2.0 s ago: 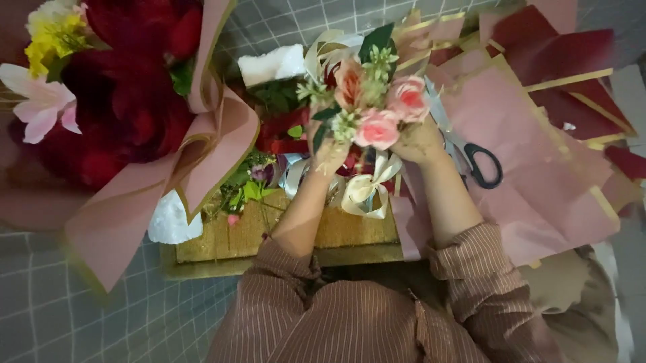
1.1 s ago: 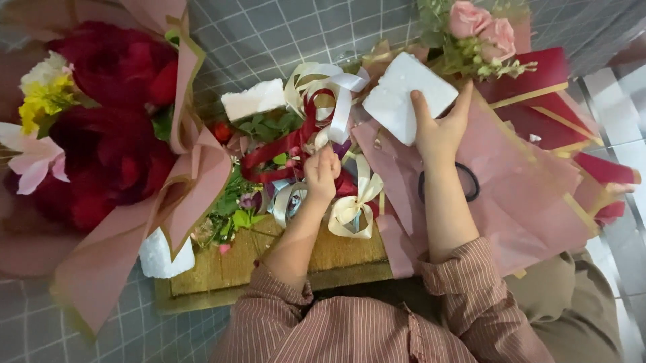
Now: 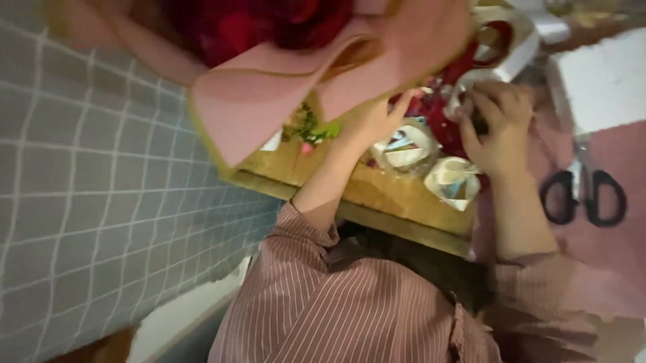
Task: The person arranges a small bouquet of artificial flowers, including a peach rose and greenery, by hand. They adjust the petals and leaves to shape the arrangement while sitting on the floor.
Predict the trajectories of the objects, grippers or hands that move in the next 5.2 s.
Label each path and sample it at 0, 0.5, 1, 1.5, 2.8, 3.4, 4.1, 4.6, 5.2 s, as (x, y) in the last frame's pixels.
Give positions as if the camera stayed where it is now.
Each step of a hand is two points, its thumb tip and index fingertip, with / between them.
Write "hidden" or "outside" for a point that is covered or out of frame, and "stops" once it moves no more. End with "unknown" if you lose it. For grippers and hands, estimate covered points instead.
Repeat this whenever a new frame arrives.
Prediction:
peach rose sprig with greenery: hidden hidden hidden hidden hidden (488, 52) (481, 30) (463, 35) (512, 39)
large red bouquet in pink wrapping paper: (273, 35) (273, 35) (273, 35) (273, 35) (273, 35) (273, 35) (221, 87) (168, 69) (196, 65)
left hand: (414, 99)/(406, 94) (391, 104)/(391, 92) (385, 114)/(384, 102) (400, 125)/(398, 109) (403, 136)/(406, 123) (387, 117)/(392, 100) (387, 73)/(372, 17) outside (462, 72)/(462, 52)
right hand: (462, 112)/(467, 94) (417, 144)/(426, 148) (414, 129)/(415, 123) (412, 100)/(414, 92) (400, 143)/(390, 139) (477, 100)/(475, 103) (474, 83)/(479, 87) (462, 86)/(460, 82) (489, 82)/(487, 86)

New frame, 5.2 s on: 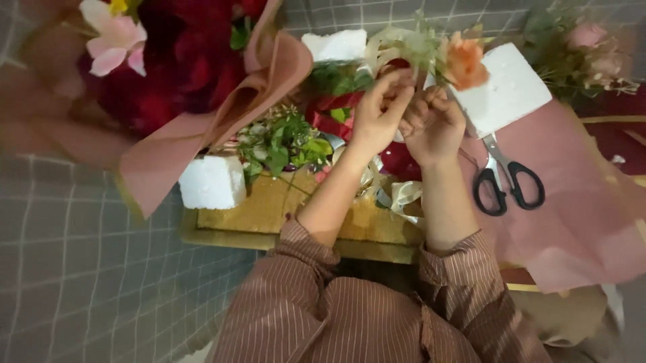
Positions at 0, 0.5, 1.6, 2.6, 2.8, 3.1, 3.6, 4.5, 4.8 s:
peach rose sprig with greenery: (446, 61) (435, 67) (556, 82) (435, 83) (421, 85) (421, 81) (415, 85) (424, 70) (407, 70)
left hand: (407, 89)/(408, 72) (373, 87)/(380, 69) (272, 95)/(283, 98) (421, 114)/(415, 93) (440, 125)/(434, 105) (429, 120)/(415, 93) (433, 121)/(426, 94) (420, 110)/(416, 87) (419, 108)/(413, 80)
right hand: (432, 98)/(429, 102) (431, 98)/(428, 113) (495, 103)/(489, 119) (427, 110)/(425, 126) (418, 108)/(412, 108) (420, 108)/(411, 117) (407, 106)/(409, 106) (432, 93)/(422, 106) (421, 95)/(417, 97)

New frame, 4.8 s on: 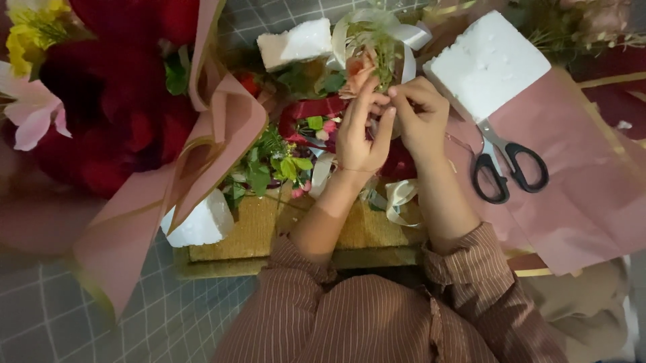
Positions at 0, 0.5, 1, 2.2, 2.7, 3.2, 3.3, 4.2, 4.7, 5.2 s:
peach rose sprig with greenery: (370, 67) (364, 78) (363, 81) (389, 114) (378, 118) (405, 128) (404, 128) (417, 109) (397, 124) (405, 121)
left hand: (390, 109)/(378, 79) (368, 101)/(354, 90) (371, 104)/(354, 96) (369, 106)/(369, 92) (365, 94)/(363, 89) (390, 110)/(391, 102) (391, 111)/(388, 102) (345, 95)/(327, 68) (380, 105)/(382, 91) (384, 101)/(389, 97)
right hand: (392, 89)/(388, 91) (392, 86)/(393, 89) (381, 96)/(379, 105) (373, 121)/(385, 108) (374, 143)/(367, 119) (404, 104)/(406, 89) (400, 106)/(403, 96) (425, 88)/(431, 84) (395, 104)/(392, 94) (404, 96)/(412, 83)

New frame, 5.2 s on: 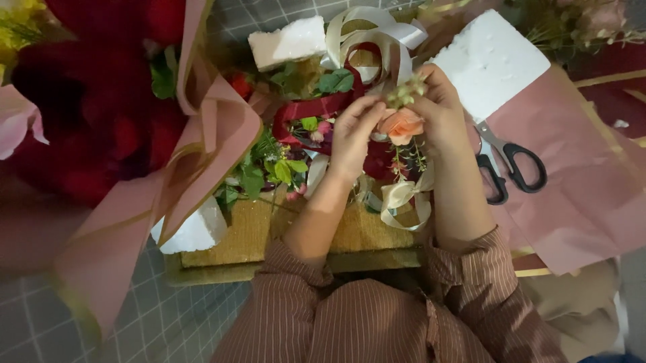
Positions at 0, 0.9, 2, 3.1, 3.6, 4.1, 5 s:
left hand: (382, 103)/(387, 99) (381, 100)/(384, 100) (377, 99)/(390, 103) (385, 107)/(392, 114) (382, 102)/(391, 97) (394, 109)/(389, 110) (374, 106)/(385, 101)
right hand: (402, 98)/(410, 85) (393, 100)/(401, 81) (397, 91)/(400, 85) (392, 95)/(391, 84) (396, 91)/(395, 89) (402, 94)/(399, 93) (389, 103)/(400, 93)

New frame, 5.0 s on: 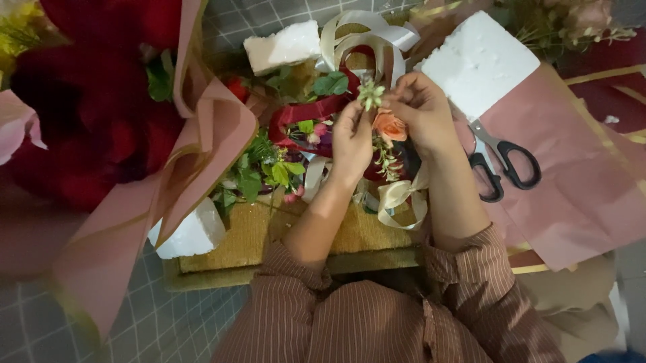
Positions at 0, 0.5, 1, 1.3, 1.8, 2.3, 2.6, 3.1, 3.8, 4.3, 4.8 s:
left hand: (368, 107)/(379, 102) (366, 105)/(374, 107) (374, 106)/(388, 115) (369, 107)/(384, 117) (363, 107)/(377, 113) (377, 110)/(373, 91) (381, 108)/(384, 100) (377, 109)/(381, 116) (371, 105)/(383, 100) (359, 103)/(369, 92) (358, 104)/(365, 92)
right hand: (382, 103)/(393, 94) (379, 105)/(392, 93) (386, 106)/(393, 95) (382, 104)/(386, 95) (382, 111)/(386, 88) (385, 108)/(387, 84) (389, 102)/(388, 86) (385, 104)/(384, 95) (392, 101)/(393, 87) (378, 100)/(378, 95) (376, 105)/(374, 97)

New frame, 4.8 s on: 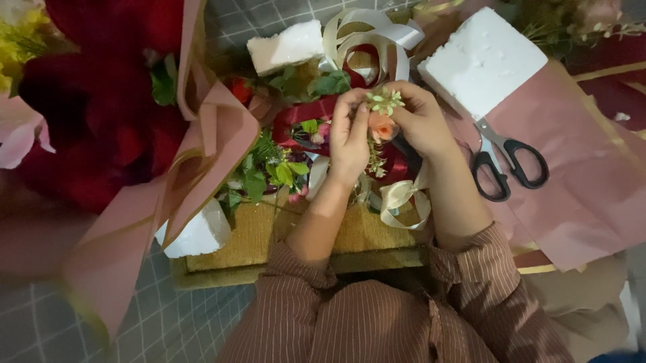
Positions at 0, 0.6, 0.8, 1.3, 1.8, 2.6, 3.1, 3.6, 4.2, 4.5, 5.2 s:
peach rose sprig with greenery: (382, 125) (388, 127) (390, 126) (386, 125) (384, 128) (384, 124) (385, 125) (389, 127) (387, 136) (392, 134) (391, 131)
left hand: (361, 104)/(368, 91) (368, 105)/(375, 95) (368, 106)/(375, 95) (369, 107)/(371, 97) (367, 103)/(370, 95) (373, 99)/(374, 96) (371, 103)/(365, 105) (386, 119)/(383, 108) (372, 119)/(381, 118) (383, 114)/(383, 112) (377, 113)/(380, 111)
right hand: (379, 104)/(376, 96) (386, 100)/(385, 96) (390, 99)/(389, 96) (391, 97)/(390, 96) (387, 100)/(385, 94) (380, 100)/(379, 104) (383, 97)/(385, 109) (393, 103)/(387, 104) (382, 109)/(381, 110) (390, 108)/(387, 104) (385, 100)/(385, 103)

